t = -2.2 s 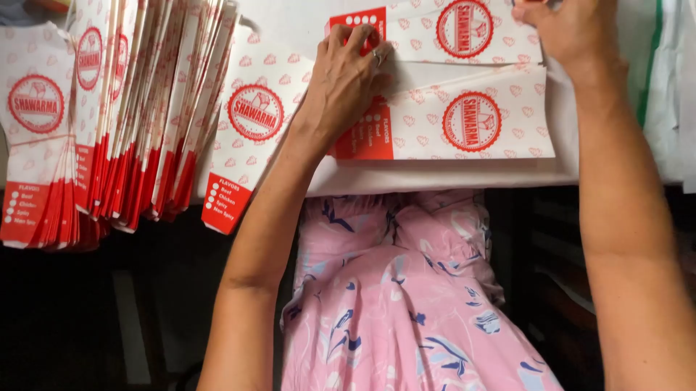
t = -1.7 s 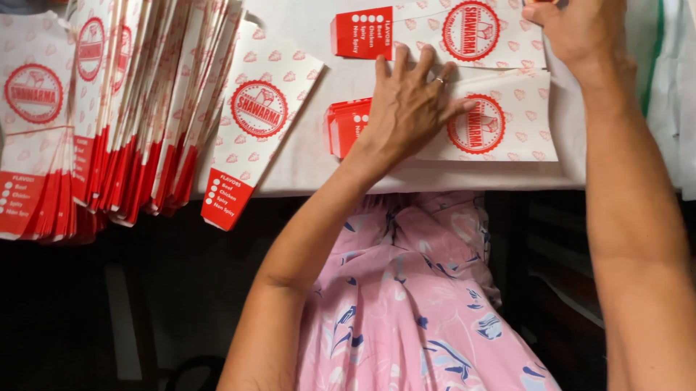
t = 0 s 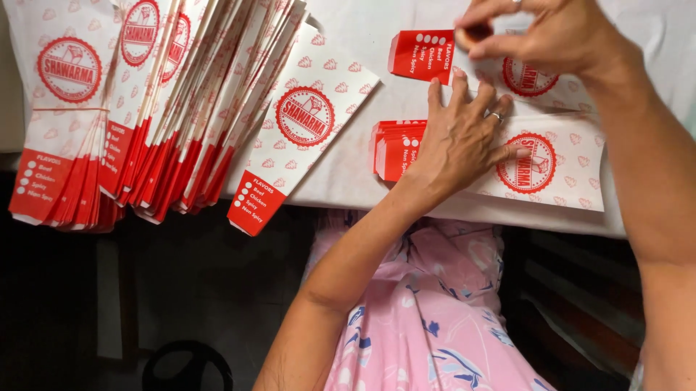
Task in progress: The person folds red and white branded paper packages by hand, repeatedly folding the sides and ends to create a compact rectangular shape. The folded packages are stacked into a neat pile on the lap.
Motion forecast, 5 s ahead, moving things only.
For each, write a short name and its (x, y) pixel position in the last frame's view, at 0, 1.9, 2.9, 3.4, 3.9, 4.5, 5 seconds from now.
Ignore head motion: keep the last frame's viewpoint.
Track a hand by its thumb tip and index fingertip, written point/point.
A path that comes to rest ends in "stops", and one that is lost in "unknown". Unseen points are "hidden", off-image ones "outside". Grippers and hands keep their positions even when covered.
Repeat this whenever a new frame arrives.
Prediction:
red and white shawarma wrapper: (495, 65) (497, 66) (505, 65) (538, 99) (586, 148) (552, 218) (531, 265)
left hand: (530, 152)/(503, 96) (526, 147)/(506, 95) (471, 59)/(482, 58) unknown

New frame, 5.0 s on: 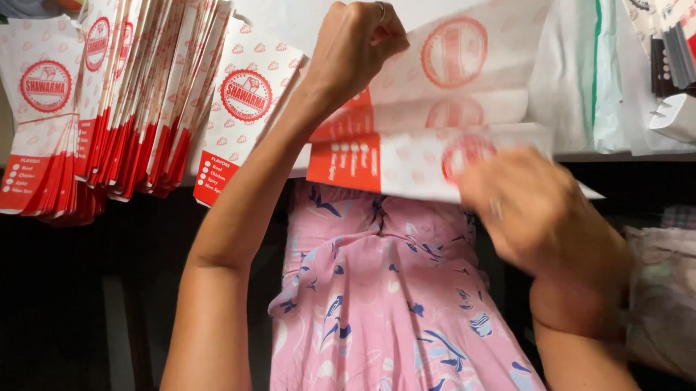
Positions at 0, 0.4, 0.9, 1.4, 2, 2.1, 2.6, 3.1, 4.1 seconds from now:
red and white shawarma wrapper: (440, 163) (425, 133) (408, 101) (407, 106) hidden hidden hidden hidden hidden
nested bunch of red and white shawarma wrappers: (244, 106) (244, 106) (244, 106) (255, 98) (374, 95) (380, 110) (399, 148) (474, 330) (439, 200)
left hand: (401, 44)/(401, 47) (401, 99)/(397, 99) (264, 105)/(262, 95) (240, 129)/(237, 124) (278, 87)/(270, 90) (300, 109)/(290, 109) (343, 146)/(332, 142) (394, 49)/(394, 54) (407, 198)/(409, 195)

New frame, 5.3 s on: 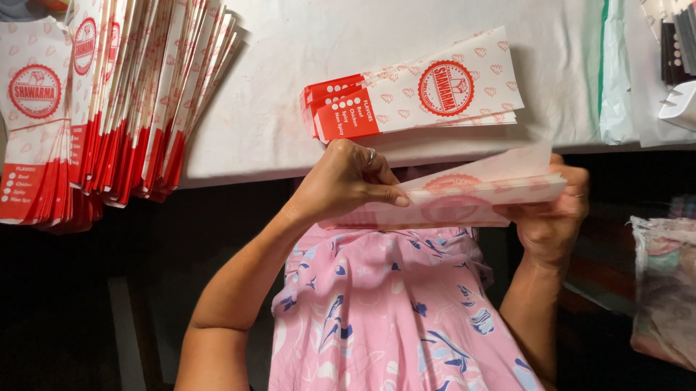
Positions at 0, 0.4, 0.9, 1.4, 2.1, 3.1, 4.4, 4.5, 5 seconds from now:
nested bunch of red and white shawarma wrappers: (446, 204) (448, 203) (487, 295) (467, 265) (447, 208) (476, 249) (479, 251) (479, 243) (529, 192)
left hand: (409, 202)/(396, 196) (410, 199)/(376, 191) (408, 58)/(402, 62) (403, 152)/(405, 67) (432, 209)/(422, 194) (401, 139)/(391, 137) (381, 125)/(386, 51) (390, 122)/(384, 47) (421, 96)/(427, 44)
right hand: (500, 210)/(552, 181) (503, 208)/(535, 182) (598, 282)/(565, 266) (578, 250)/(539, 239) (502, 202)/(502, 185) (557, 238)/(592, 190) (580, 238)/(553, 225) (579, 230)/(554, 219) (621, 203)/(615, 197)

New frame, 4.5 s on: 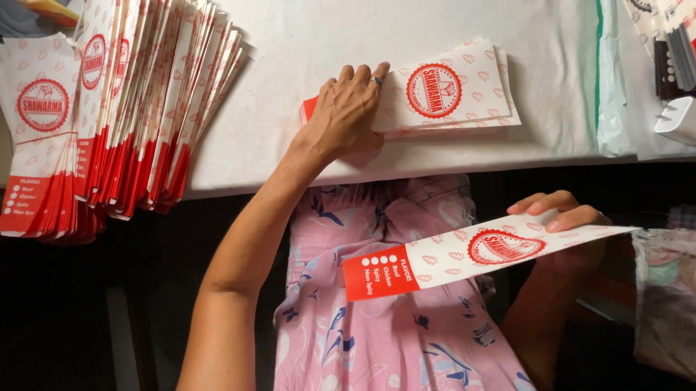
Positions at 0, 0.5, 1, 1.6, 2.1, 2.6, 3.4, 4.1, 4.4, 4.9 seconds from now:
nested bunch of red and white shawarma wrappers: (478, 253) (527, 202) (523, 118) (527, 137) (443, 218) (443, 208) (446, 216) (472, 274) (458, 256) (451, 212)
left hand: (390, 134)/(383, 61) (420, 109)/(426, 59) (421, 131)/(427, 84) (400, 104)/(386, 58) (422, 221)/(398, 220) (412, 212)/(406, 208) (418, 200)/(406, 198) (416, 107)/(410, 108) (440, 144)/(425, 111) (418, 210)/(413, 206)
right hand: (577, 240)/(553, 229) (617, 213)/(611, 208) (564, 152)/(598, 136) (600, 178)/(618, 178) (490, 194)/(487, 178) (498, 208)/(550, 175) (517, 208)/(542, 180) (581, 268)/(547, 253) (566, 245)/(548, 226) (508, 199)/(529, 194)

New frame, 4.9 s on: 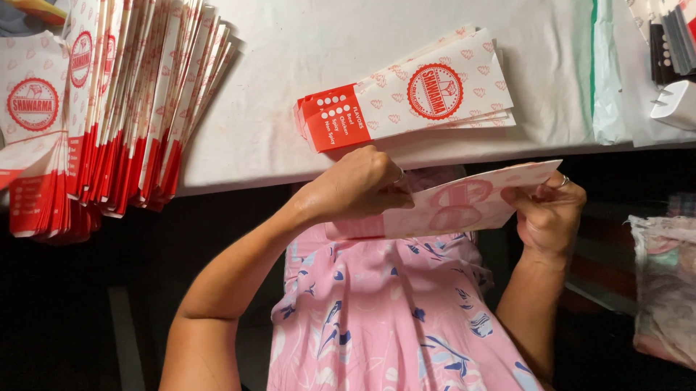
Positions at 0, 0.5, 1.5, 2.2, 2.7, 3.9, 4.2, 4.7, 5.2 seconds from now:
nested bunch of red and white shawarma wrappers: (446, 206) (447, 204) (474, 244) (445, 215) (455, 193) (500, 278) (468, 230) (455, 192) (454, 189)
left hand: (411, 204)/(407, 201) (418, 208)/(399, 199) (416, 145)/(400, 80) (407, 163)/(404, 61) (403, 188)/(402, 190) (368, 81)/(390, 68) (419, 144)/(396, 126) (420, 187)/(417, 187) (421, 195)/(411, 189)
right hand: (504, 192)/(525, 187) (512, 206)/(557, 179) (589, 245)/(545, 233) (520, 215)/(522, 207) (509, 196)/(542, 169) (592, 250)/(562, 236) (540, 202)/(538, 198) (511, 201)/(555, 163) (508, 210)/(580, 164)

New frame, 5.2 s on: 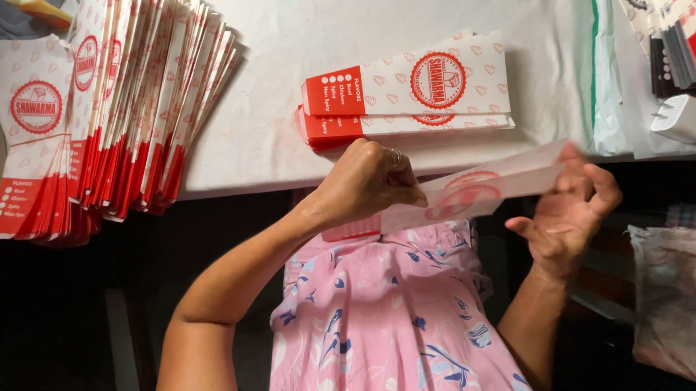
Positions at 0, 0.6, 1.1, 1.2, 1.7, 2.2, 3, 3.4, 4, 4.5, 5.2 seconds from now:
nested bunch of red and white shawarma wrappers: (457, 198) (457, 201) (463, 231) (473, 241) (497, 194) (451, 163) (418, 107) hidden hidden hidden hidden
stack of folded red and white shawarma wrappers: (410, 97) (410, 97) (410, 97) (410, 97) (410, 97) (410, 97) (411, 106) (418, 103) (413, 106) (419, 112) (412, 105)
left hand: (424, 202)/(414, 197) (438, 199)/(424, 194) (433, 54)/(410, 58) (422, 34)/(397, 39) (400, 121)/(396, 105) (422, 158)/(398, 164) (386, 151)/(380, 74) (351, 123)/(373, 60) (404, 121)/(395, 67) (398, 129)/(389, 80) (134, 109)/(59, 99)
right hand: (510, 219)/(582, 175) (479, 207)/(467, 206) (541, 314)/(513, 293) (549, 340)/(528, 317) (603, 204)/(592, 196) (507, 146)/(499, 158) (443, 154)/(430, 69) (458, 146)/(415, 51) (403, 119)/(399, 65) (456, 110)/(476, 53) (557, 85)/(563, 44)

